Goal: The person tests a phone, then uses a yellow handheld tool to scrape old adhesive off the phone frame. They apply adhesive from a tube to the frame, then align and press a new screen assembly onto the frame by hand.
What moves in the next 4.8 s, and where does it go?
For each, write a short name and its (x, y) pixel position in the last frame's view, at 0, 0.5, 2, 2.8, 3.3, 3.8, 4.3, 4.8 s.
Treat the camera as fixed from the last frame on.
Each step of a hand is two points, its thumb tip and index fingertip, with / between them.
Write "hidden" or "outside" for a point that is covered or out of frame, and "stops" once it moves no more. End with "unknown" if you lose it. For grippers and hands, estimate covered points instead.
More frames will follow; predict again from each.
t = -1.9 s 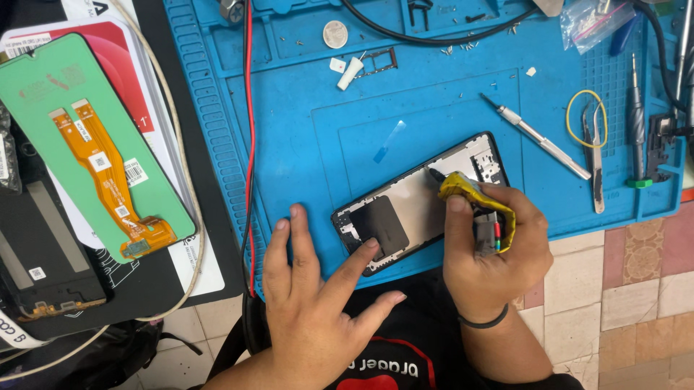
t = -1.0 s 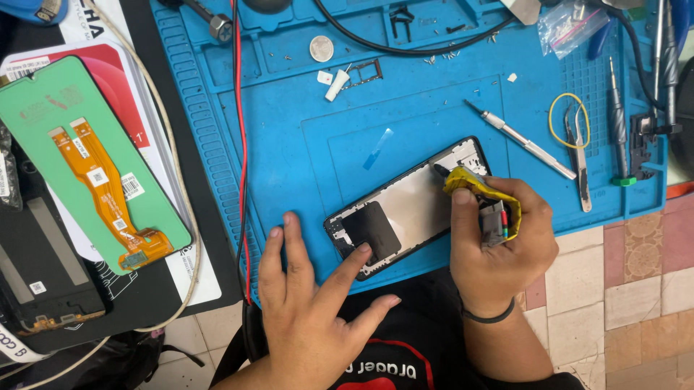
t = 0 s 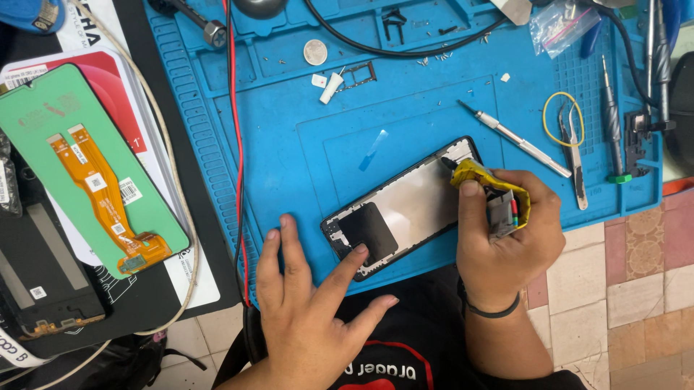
black and silver phone frame: (404, 208) (404, 208) (404, 208) (404, 208) (404, 208) (420, 218) (408, 227) (408, 213)
yellow adhesive tube: (493, 196) (503, 190) (515, 185) (511, 185) (529, 203) (462, 303) (500, 311) (551, 232)
left hand: (391, 300)/(361, 253) (391, 299)/(361, 253) (391, 302)/(360, 254) (391, 303)/(361, 255) (391, 310)/(357, 259) (365, 234)/(332, 147) (399, 365)/(345, 237) outside/(481, 339)
right hand: (470, 179)/(502, 181) (478, 176)/(510, 177) (494, 172)/(524, 171) (496, 173)/(523, 174) (506, 191)/(536, 193) (442, 310)/(448, 282) (471, 315)/(481, 287) (525, 240)/(528, 220)

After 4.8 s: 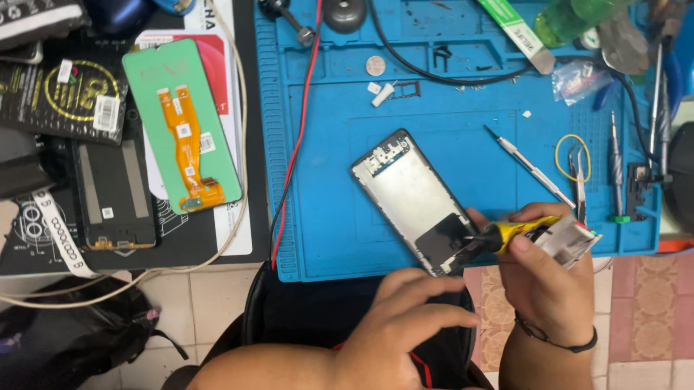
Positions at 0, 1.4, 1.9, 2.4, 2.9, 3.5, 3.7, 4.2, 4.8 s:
black and silver phone frame: (418, 206) (434, 198) stops
yellow adhesive tube: (541, 236) (466, 212) (427, 211) (422, 212) (423, 215) (421, 213) (422, 213) (422, 207) (420, 203)
left hand: (463, 389)/(465, 323) (391, 287)/(333, 182) (390, 288)/(335, 173) (389, 285)/(329, 173) (390, 281)/(316, 170) (390, 273)/(314, 168) (390, 274)/(317, 170) (393, 279)/(330, 182) (397, 292)/(361, 223)
right hand: (518, 241)/(523, 225) (440, 227)/(450, 191) (405, 224)/(412, 190) (400, 223)/(409, 192) (401, 224)/(408, 192) (401, 221)/(409, 192) (401, 219)/(410, 192) (400, 213)/(410, 186) (399, 209)/(408, 181)

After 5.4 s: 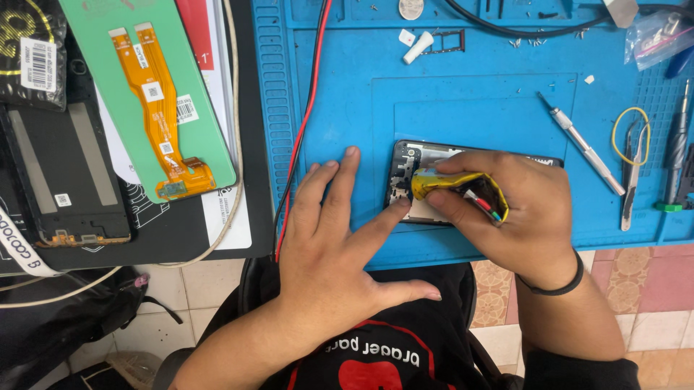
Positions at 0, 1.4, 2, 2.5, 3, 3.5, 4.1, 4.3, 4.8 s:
yellow adhesive tube: (462, 191) (463, 186) (464, 181) (464, 176) (465, 171) stops
right hand: (431, 194)/(450, 165) (429, 189)/(450, 157) (430, 181)/(452, 151) (430, 174)/(453, 147) (431, 173)/(453, 142) stops

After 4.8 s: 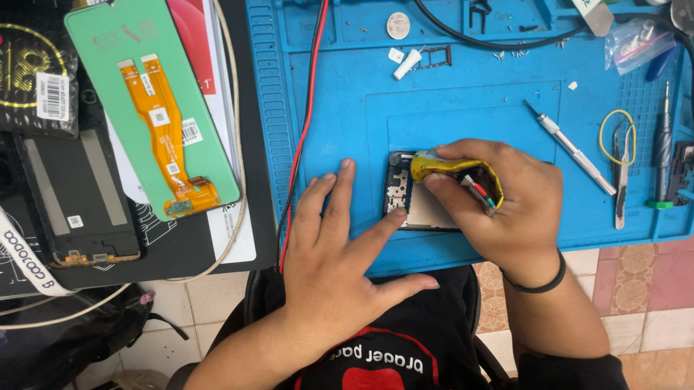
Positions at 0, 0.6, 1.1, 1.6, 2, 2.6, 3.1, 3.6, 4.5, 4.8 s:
yellow adhesive tube: (459, 177) (463, 173) (463, 172) (613, 213) (623, 241) (624, 223) (453, 227) (445, 220) stops
left hand: (430, 286)/(398, 213) (430, 285)/(398, 213) (429, 284)/(398, 213) (426, 291)/(390, 225) (454, 313)/(389, 215) (443, 297)/(402, 240) (434, 282)/(414, 219) stops
right hand: (428, 176)/(448, 148) (430, 170)/(451, 143) (433, 168)/(454, 145) (557, 202)/(596, 189) (598, 235)/(605, 225) (571, 195)/(614, 190) (425, 211)/(461, 202) (418, 204)/(453, 196) (420, 207)/(456, 202) (421, 205)/(458, 201)

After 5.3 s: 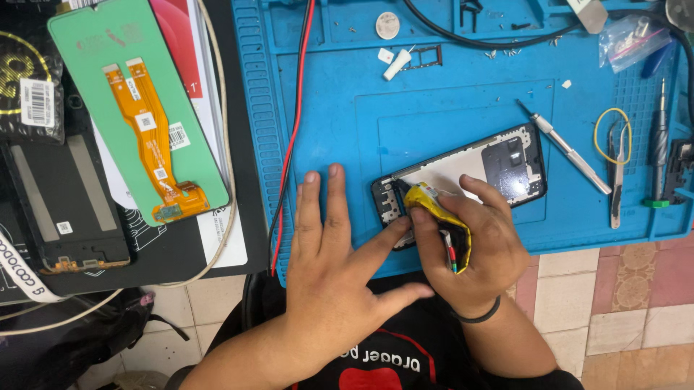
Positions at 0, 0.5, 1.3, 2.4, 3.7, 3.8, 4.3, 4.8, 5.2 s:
yellow adhesive tube: (442, 221) (444, 221) (455, 218) (467, 215) (492, 209) (492, 207) (500, 205) (507, 202) (514, 200)
right hand: (417, 207)/(449, 199) (420, 206)/(449, 199) (431, 201)/(460, 198) (443, 198)/(473, 192) (464, 189)/(498, 186) (465, 189)/(500, 184) (472, 187)/(505, 183) (481, 184)/(512, 182) (487, 180)/(520, 178)

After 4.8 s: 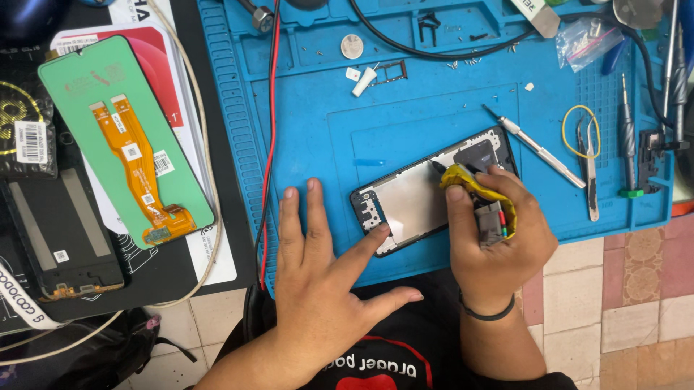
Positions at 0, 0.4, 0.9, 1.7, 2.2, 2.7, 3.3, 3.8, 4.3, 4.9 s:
yellow adhesive tube: (483, 200) (489, 198) (500, 194) (509, 190) (506, 191) (513, 190) (523, 186) stops
right hand: (458, 185)/(486, 181) (463, 180)/(493, 177) (470, 177)/(500, 175) (481, 173)/(510, 170) (481, 174)/(509, 170) (485, 173)/(516, 167) (494, 167)/(523, 164) (495, 166)/(525, 163) stops

